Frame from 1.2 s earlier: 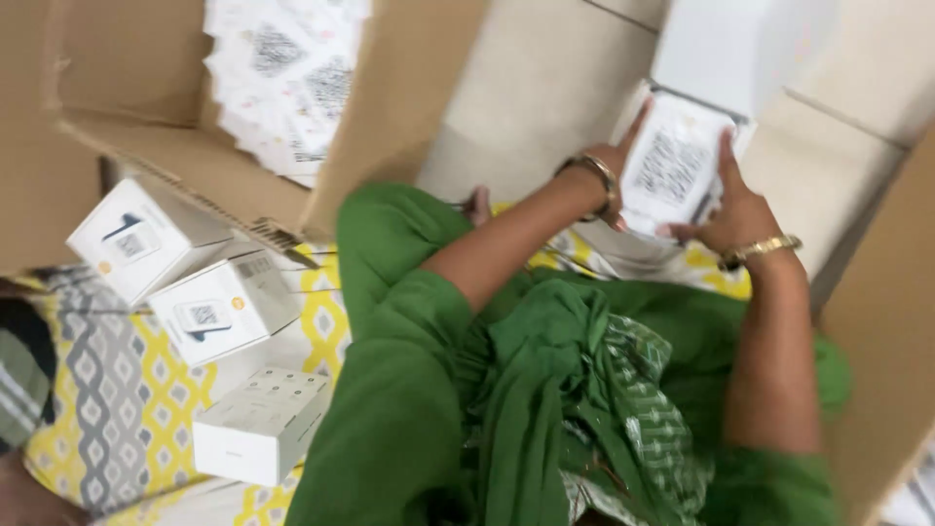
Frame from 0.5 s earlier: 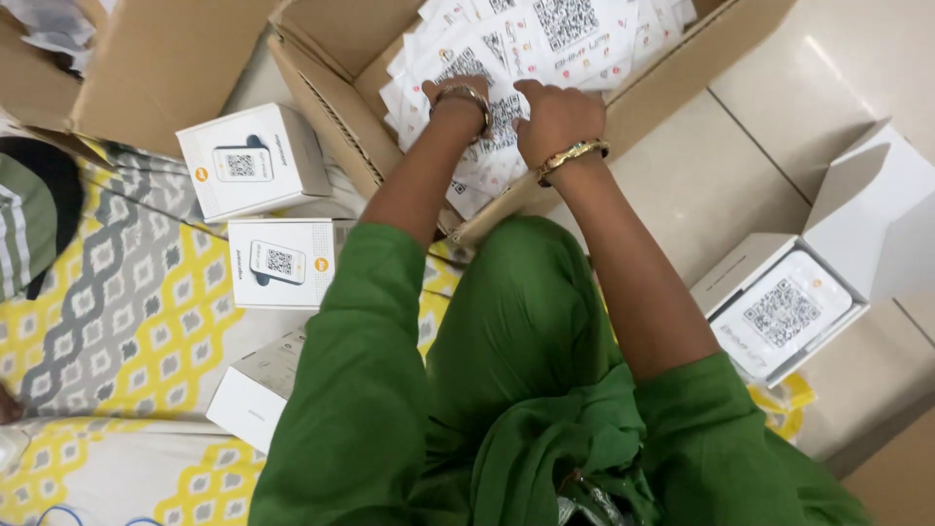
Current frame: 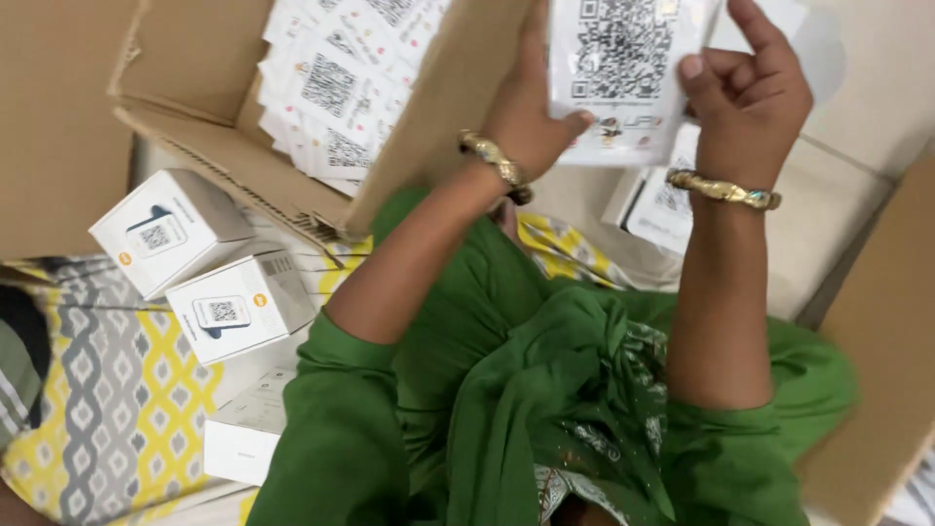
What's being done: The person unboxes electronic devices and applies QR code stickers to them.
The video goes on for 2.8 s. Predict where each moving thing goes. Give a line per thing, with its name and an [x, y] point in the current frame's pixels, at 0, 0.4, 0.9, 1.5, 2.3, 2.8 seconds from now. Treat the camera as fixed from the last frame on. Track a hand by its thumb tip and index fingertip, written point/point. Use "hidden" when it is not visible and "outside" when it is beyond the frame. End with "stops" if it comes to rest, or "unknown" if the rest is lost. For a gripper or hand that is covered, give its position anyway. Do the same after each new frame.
white JioVoiceBox carton: [669, 183] [669, 183] [693, 161] [710, 165] [700, 190] [695, 153]
QR code sticker in plastic sleeve: [621, 58] [700, 158] [703, 160] [704, 154] hidden hidden
left hand: [585, 117]/outside [653, 195]/[673, 134] [693, 219]/[702, 144] [688, 213]/[676, 159] [609, 158]/[680, 128] [641, 204]/[627, 139]
right hand: [676, 68]/[715, 9] [719, 181]/[745, 160] [895, 64]/[811, 65] [766, 176]/[796, 126] [742, 234]/[763, 154] [707, 222]/[720, 195]

